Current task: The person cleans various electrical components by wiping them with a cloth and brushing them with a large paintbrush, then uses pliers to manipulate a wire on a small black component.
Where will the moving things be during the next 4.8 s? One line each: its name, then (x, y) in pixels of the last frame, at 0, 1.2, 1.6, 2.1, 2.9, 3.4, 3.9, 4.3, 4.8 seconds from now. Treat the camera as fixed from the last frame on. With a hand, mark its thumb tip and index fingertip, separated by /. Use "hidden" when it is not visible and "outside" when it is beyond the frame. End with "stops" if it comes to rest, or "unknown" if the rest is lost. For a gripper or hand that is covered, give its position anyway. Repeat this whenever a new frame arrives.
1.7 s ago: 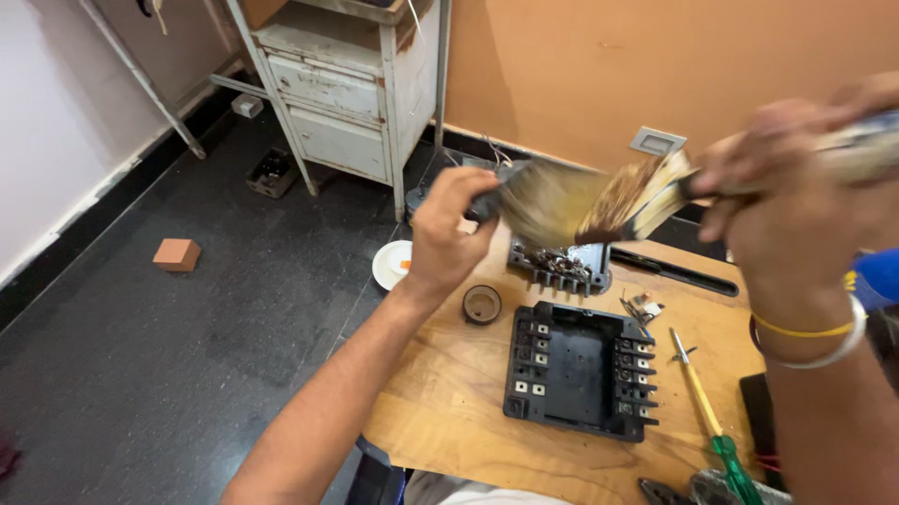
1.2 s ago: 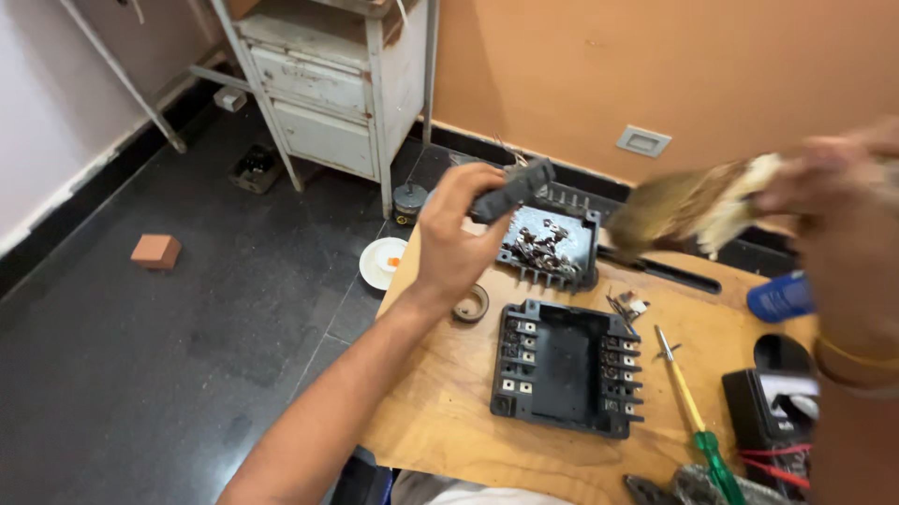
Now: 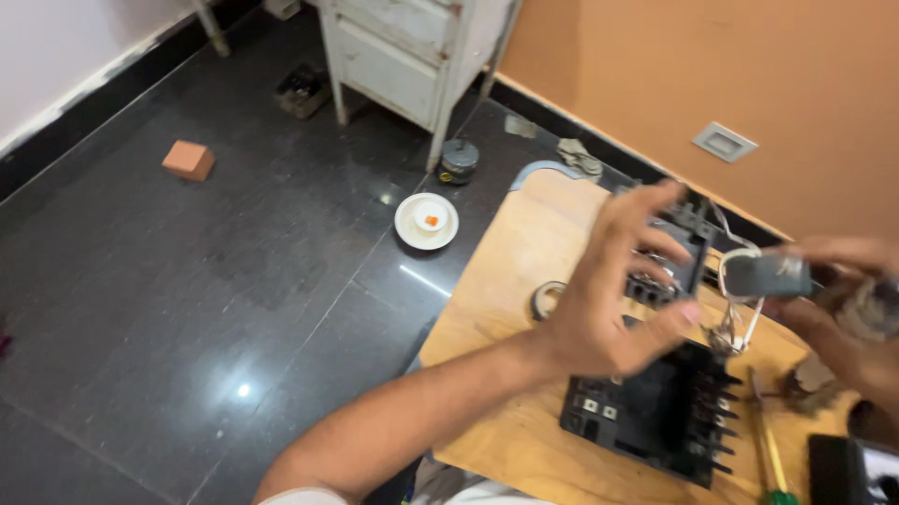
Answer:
large worn paintbrush: (829, 358) outside outside outside outside outside outside outside (896, 354)
small black component with wires: (766, 276) (690, 205) (656, 174) (646, 172) (705, 224) (694, 216) (738, 222) (796, 272) (798, 235)
left hand: (698, 321)/(675, 196) (665, 212)/(685, 215) (640, 184)/(658, 190) (631, 183)/(646, 192) (667, 250)/(688, 207) (691, 241)/(679, 204) (677, 246)/(697, 223) (768, 271)/(749, 276) (782, 278)/(771, 192)
right hand: (778, 305)/(787, 256) outside outside outside outside outside outside (821, 290)/(816, 259) (839, 257)/(853, 226)

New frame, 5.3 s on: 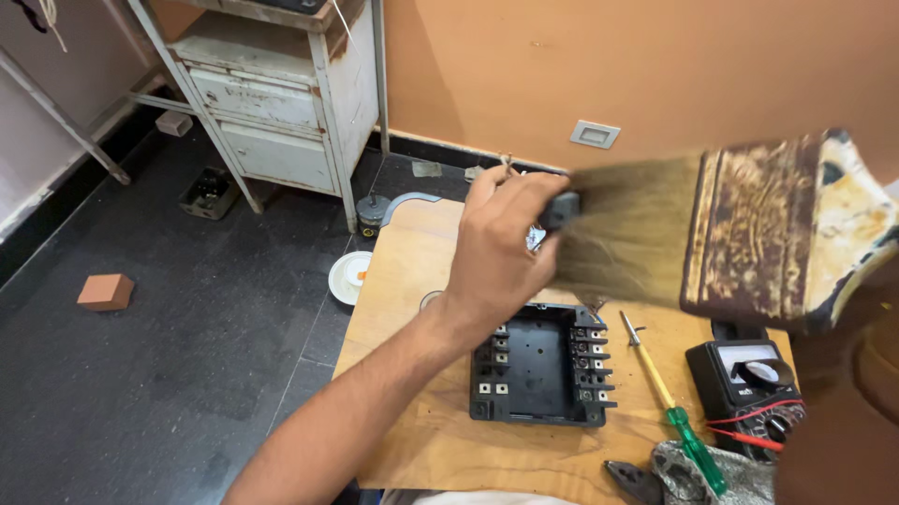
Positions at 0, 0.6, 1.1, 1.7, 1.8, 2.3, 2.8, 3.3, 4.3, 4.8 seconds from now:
large worn paintbrush: (815, 236) (784, 170) (776, 178) (720, 210) (786, 189) (738, 192) (690, 200) (698, 207) (736, 219) (749, 138)
small black component with wires: (553, 213) (520, 179) (514, 175) (527, 230) (537, 237) (519, 232) (484, 139) (481, 170) (468, 176) (476, 214)
left hand: (548, 232)/(556, 179) (538, 200)/(524, 158) (493, 185)/(486, 165) (508, 257)/(525, 233) (516, 270)/(537, 255) (500, 244)/(532, 237) (483, 175)/(465, 139) (452, 184)/(453, 170) (427, 193)/(470, 190) (425, 191)/(466, 191)
right hand: (650, 195)/(659, 173) (853, 145)/(843, 143) (894, 196)/(855, 209) outside outside (890, 167)/(894, 162) (811, 193)/(829, 180) (808, 258)/(851, 242) outside/(881, 229) outside

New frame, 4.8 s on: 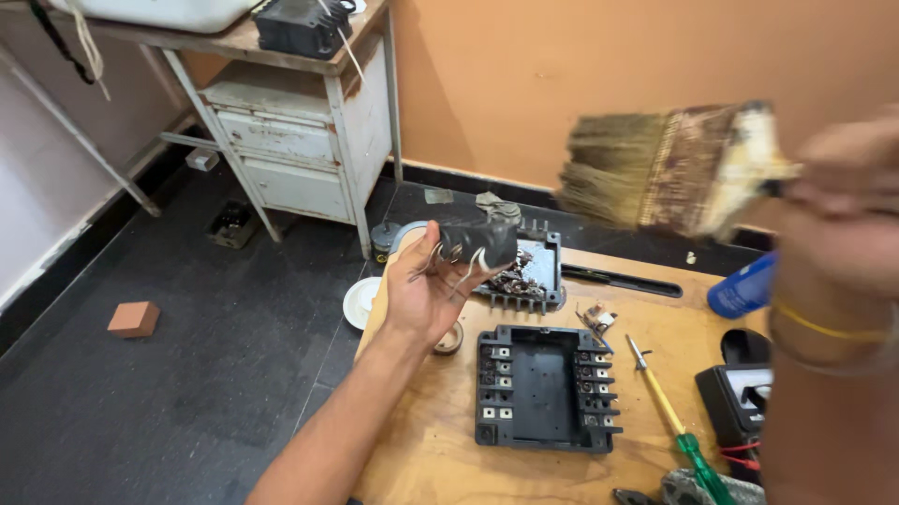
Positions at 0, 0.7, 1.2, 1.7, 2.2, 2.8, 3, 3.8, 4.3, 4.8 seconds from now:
large worn paintbrush: (723, 168) (672, 218) (654, 274) (658, 305) stops
small black component with wires: (475, 243) (480, 249) (497, 262) (504, 269) (559, 318) (611, 343) (612, 344) (568, 318) stops
left hand: (426, 222)/(464, 222) (430, 228)/(459, 235) (464, 274)/(459, 249) (475, 288)/(467, 256) (522, 337)/(517, 309) (552, 361)/(530, 296) (563, 358)/(562, 321) (548, 345)/(537, 311) (543, 346)/(525, 319) (544, 344)/(524, 319)
right hand: (892, 163)/(866, 166) (832, 228)/(820, 222) (627, 354)/(607, 331) (718, 400)/(660, 372) (674, 367)/(668, 347) (619, 375)/(641, 333) (620, 378)/(647, 343) (636, 370)/(604, 360) (596, 353)/(587, 383) (592, 354)/(589, 394)

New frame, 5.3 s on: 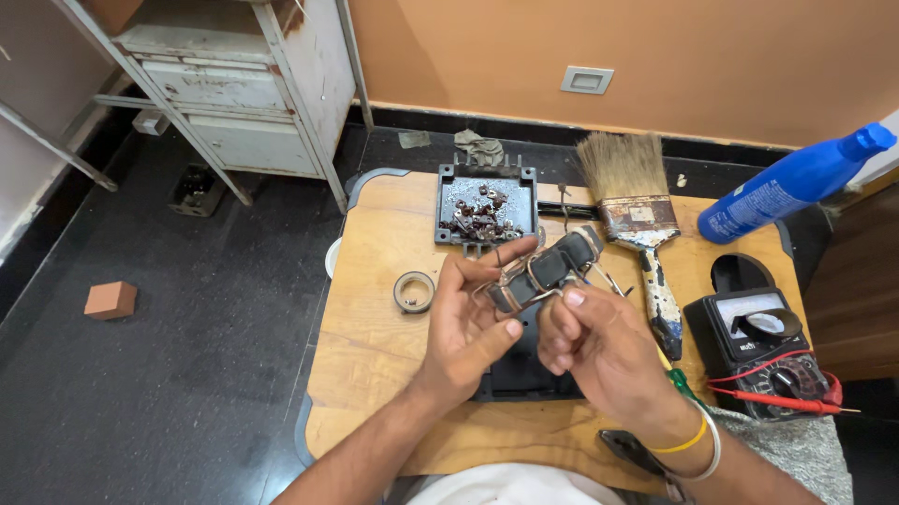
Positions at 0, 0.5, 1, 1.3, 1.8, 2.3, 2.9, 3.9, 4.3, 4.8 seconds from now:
large worn paintbrush: (642, 233) (642, 233) (642, 233) (642, 233) (642, 233) (642, 233) (642, 233) (645, 237) (678, 209) (756, 202)
small black component with wires: (546, 269) (545, 301) (528, 317) (531, 314) (537, 318) (520, 307) (522, 298) (467, 260) (455, 256) (449, 260)
left hand: (513, 320)/(495, 279) (529, 279)/(548, 281) (537, 280)/(551, 290) (517, 266)/(548, 279) (520, 320)/(554, 284) (504, 318)/(535, 267) (518, 315)/(537, 271) (449, 258)/(479, 233) (437, 253)/(457, 226) (442, 253)/(443, 232)
right hand: (579, 292)/(579, 335) (587, 289)/(617, 321) (555, 337)/(568, 270) (547, 328)/(549, 280) (558, 309)/(564, 292) (544, 337)/(570, 279) (550, 323)/(565, 276) (644, 280)/(663, 238) (734, 240)/(716, 197) (828, 286)/(797, 265)

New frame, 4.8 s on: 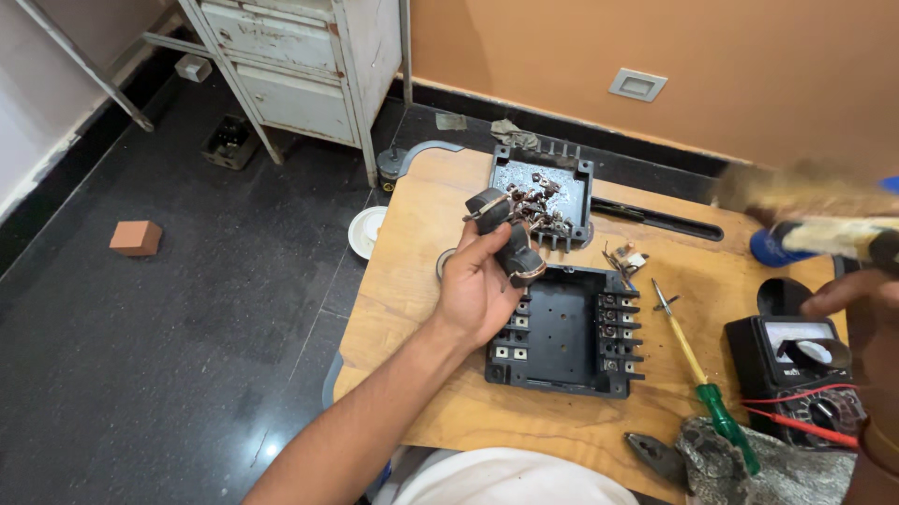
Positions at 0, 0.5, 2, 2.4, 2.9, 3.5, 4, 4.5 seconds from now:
large worn paintbrush: (822, 229) (692, 246) (689, 331) (701, 278) (723, 269) (784, 266) (835, 302) (896, 274)
small black component with wires: (506, 237) (499, 236) (481, 223) (497, 239) (517, 259) (559, 280) (538, 244) (552, 240)
left hand: (501, 229)/(503, 208) (507, 241)/(504, 216) (449, 197)/(516, 201) (489, 230)/(547, 211) (530, 272)/(551, 235) (571, 312)/(584, 249) (553, 265)/(551, 210) (528, 253)/(551, 213)
right hand: (887, 323)/(857, 297) (763, 233)/(776, 219) (720, 329)/(685, 314) (759, 287)/(723, 268) (798, 292)/(756, 272) (834, 275)/(807, 240) (801, 275)/(773, 268) (773, 250)/(770, 228)

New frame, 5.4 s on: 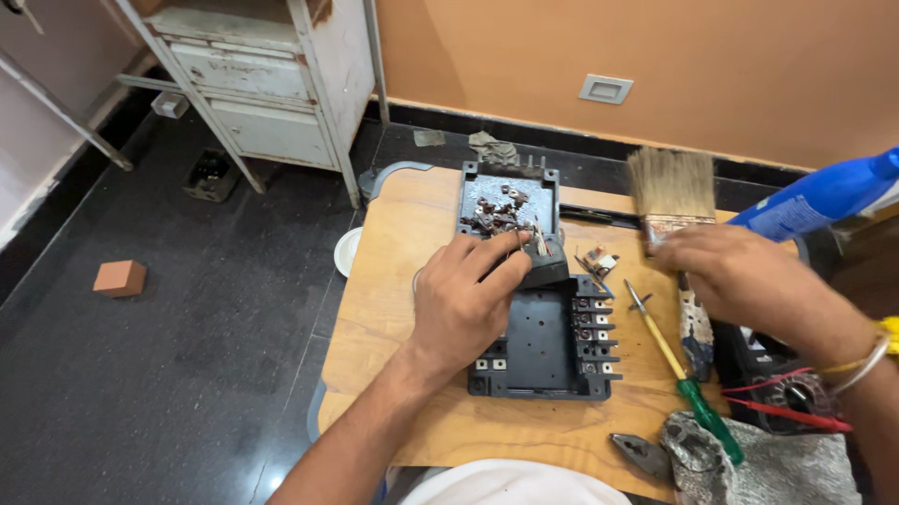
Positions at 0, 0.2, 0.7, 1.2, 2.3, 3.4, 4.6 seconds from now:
small black component with wires: (531, 265) (557, 289) (571, 292) (565, 310) (578, 295) (574, 298) (570, 315)
left hand: (508, 276)/(524, 260) (531, 292)/(552, 269) (577, 336)/(571, 271) (586, 333)/(578, 294) (580, 335)/(562, 273) (541, 331)/(556, 310) (554, 354)/(557, 357)
right hand: (689, 273)/(654, 256) (601, 319)/(599, 265) (597, 307)/(611, 267) (591, 309)/(603, 284) (628, 310)/(637, 306) (620, 315)/(640, 309) (614, 329)/(611, 353)

